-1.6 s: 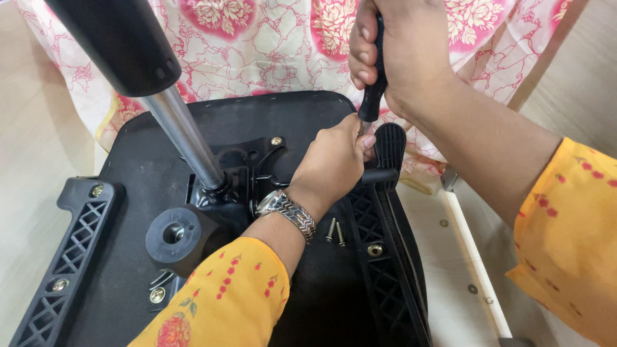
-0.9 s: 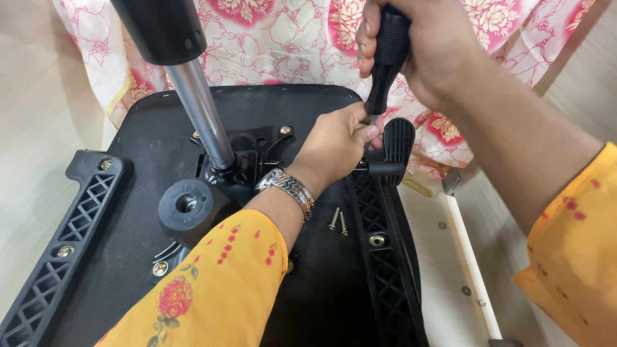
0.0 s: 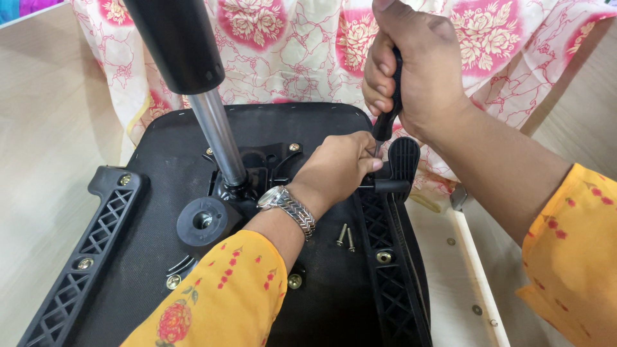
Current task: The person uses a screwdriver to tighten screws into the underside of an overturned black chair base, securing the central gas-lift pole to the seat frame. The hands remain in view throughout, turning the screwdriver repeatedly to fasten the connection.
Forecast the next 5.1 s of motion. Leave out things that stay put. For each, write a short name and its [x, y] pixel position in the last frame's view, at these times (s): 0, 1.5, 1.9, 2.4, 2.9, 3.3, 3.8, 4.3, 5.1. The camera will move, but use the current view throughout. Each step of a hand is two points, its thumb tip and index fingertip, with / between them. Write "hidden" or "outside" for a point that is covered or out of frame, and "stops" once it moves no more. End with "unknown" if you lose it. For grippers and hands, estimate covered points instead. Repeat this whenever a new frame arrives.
black-handled screwdriver: [385, 123] [385, 116] [378, 126] [389, 121] [400, 125] [394, 122] [389, 125] [390, 126] [382, 134]
left hand: [377, 163]/[373, 153] [378, 155]/[378, 151] [377, 158]/[378, 156] [376, 159]/[381, 151] [385, 165]/[388, 146] [384, 160]/[380, 160] [386, 163]/[377, 155] [380, 161]/[377, 155] [377, 173]/[377, 164]
right hand: outside/[396, 67] [383, 11]/[386, 50] outside/[388, 58] outside/[426, 43] [415, 7]/[434, 63] [396, 1]/[386, 44] [394, 3]/[400, 62] outside/[395, 44] [360, 30]/[383, 89]

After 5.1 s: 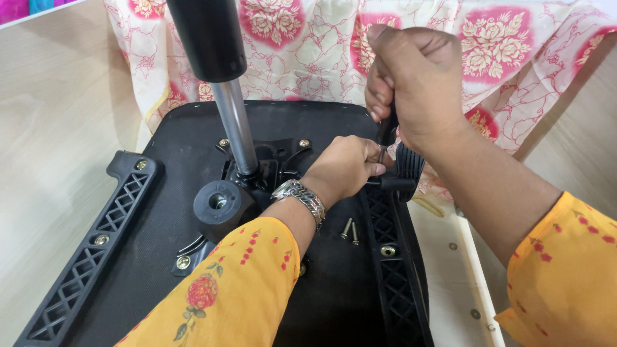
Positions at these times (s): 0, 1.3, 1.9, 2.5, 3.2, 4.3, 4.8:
black-handled screwdriver: [388, 128] [407, 113] [396, 112] [402, 115] [405, 116] [402, 123] [401, 120]
left hand: [382, 170]/[382, 162] [380, 146]/[389, 140] [387, 157]/[391, 147] [388, 159]/[389, 147] [383, 160]/[388, 152] [379, 164]/[386, 163] [380, 163]/[381, 164]
right hand: [372, 30]/[390, 85] [423, 13]/[438, 56] [404, 7]/[395, 45] [442, 7]/[427, 52] [451, 6]/[431, 45] [441, 30]/[425, 75] [436, 30]/[422, 69]

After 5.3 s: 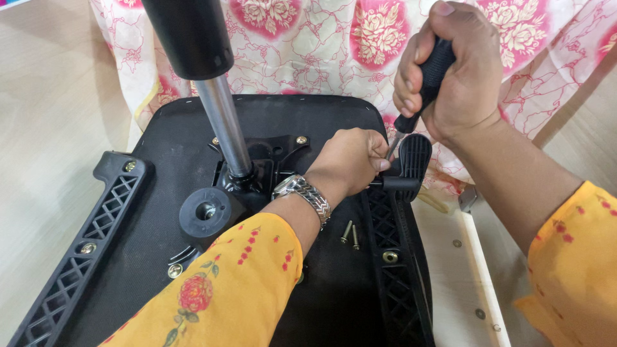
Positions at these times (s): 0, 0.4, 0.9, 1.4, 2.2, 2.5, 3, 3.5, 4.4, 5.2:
black-handled screwdriver: [409, 118] [412, 122] [416, 122] [398, 120] [421, 120] [417, 123] [413, 119] [411, 122] [412, 126] [419, 110]
left hand: [387, 165]/[378, 163] [383, 165]/[386, 160] [385, 168]/[389, 161] [380, 165]/[383, 161] [365, 158]/[387, 148] [364, 164]/[382, 157] [364, 165]/[383, 163] [375, 150]/[397, 140] [393, 154]/[403, 145] [371, 135]/[368, 136]
right hand: [450, 11]/[429, 59] outside/[447, 13] outside/[459, 55] [411, 4]/[428, 64] [466, 22]/[453, 48] [462, 20]/[447, 49] [446, 19]/[435, 47] [447, 5]/[453, 70] [438, 19]/[427, 48] [470, 24]/[468, 31]

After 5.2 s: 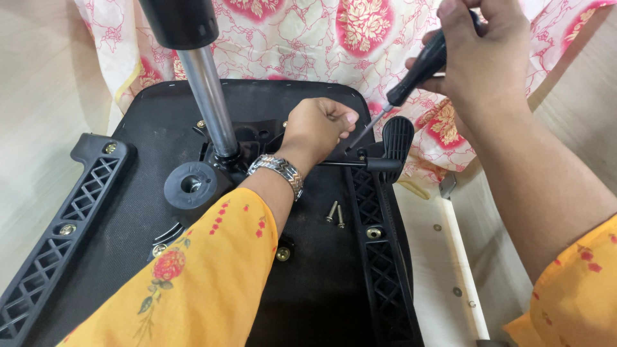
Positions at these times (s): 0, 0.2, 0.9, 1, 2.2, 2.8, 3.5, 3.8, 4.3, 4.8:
black-handled screwdriver: [402, 91] [426, 96] [430, 112] [429, 114] [442, 98] [400, 100] [396, 99] stops
left hand: [356, 118]/[353, 120] [327, 141]/[323, 138] [336, 140]/[335, 144] [339, 129]/[334, 131] [341, 149]/[335, 148] [338, 139]/[340, 120] [350, 148]/[338, 145] [353, 146]/[334, 142] [347, 135]/[333, 139] [350, 145]/[340, 146]
right hand: [449, 6]/[448, 14] [487, 19]/[485, 32] [496, 66]/[487, 74] [497, 67]/[484, 78] [518, 24]/[514, 37] [437, 9]/[430, 17] [422, 7]/[416, 26] [416, 8]/[417, 25] stops

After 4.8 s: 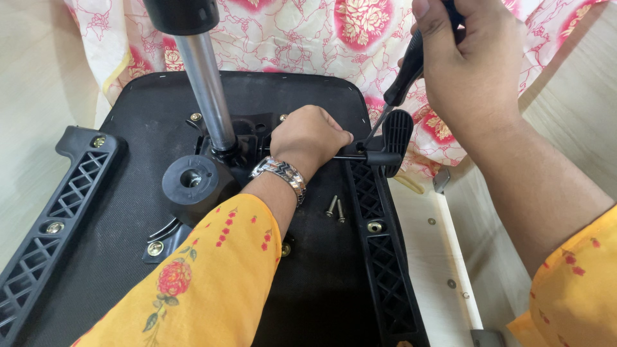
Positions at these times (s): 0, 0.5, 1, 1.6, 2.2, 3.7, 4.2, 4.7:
left hand: [350, 139]/[340, 140] [350, 142]/[353, 143] [378, 118]/[385, 113] [372, 140]/[378, 135] [374, 142]/[379, 136] [361, 140]/[369, 137] [359, 141]/[367, 140] [360, 137]/[371, 135]
right hand: outside/[424, 16] outside/[411, 12] [418, 11]/[427, 9] [436, 13]/[424, 12] outside/[438, 20] outside/[429, 7] [441, 12]/[431, 32] outside/[434, 8]

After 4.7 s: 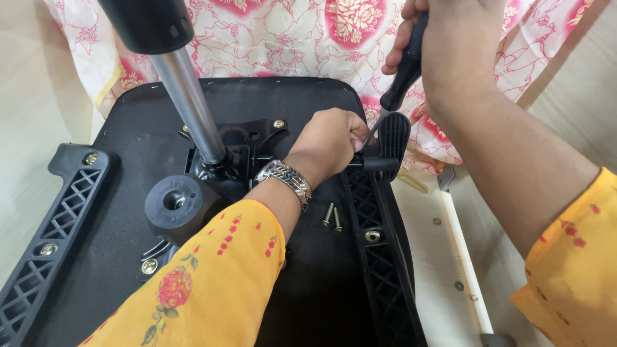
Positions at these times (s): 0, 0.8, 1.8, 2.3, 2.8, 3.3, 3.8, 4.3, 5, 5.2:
black-handled screwdriver: [395, 94] [393, 99] [400, 97] [386, 98] [382, 107] [385, 100] [391, 93] [378, 98] [371, 97] [371, 100]
left hand: [356, 142]/[367, 140] [355, 146]/[365, 145] [355, 146]/[366, 145] [354, 146]/[367, 144] [352, 146]/[364, 147] [350, 145]/[359, 145] [357, 142]/[368, 139] [372, 147]/[372, 133] [370, 129]/[371, 125] [372, 131]/[369, 133]
right hand: outside/[423, 7] [418, 17]/[399, 35] [433, 38]/[429, 39] [400, 28]/[396, 18] [381, 63]/[372, 52] [372, 49]/[393, 42] [384, 38]/[395, 49] [363, 51]/[379, 41] outside/[391, 39] outside/[388, 38]

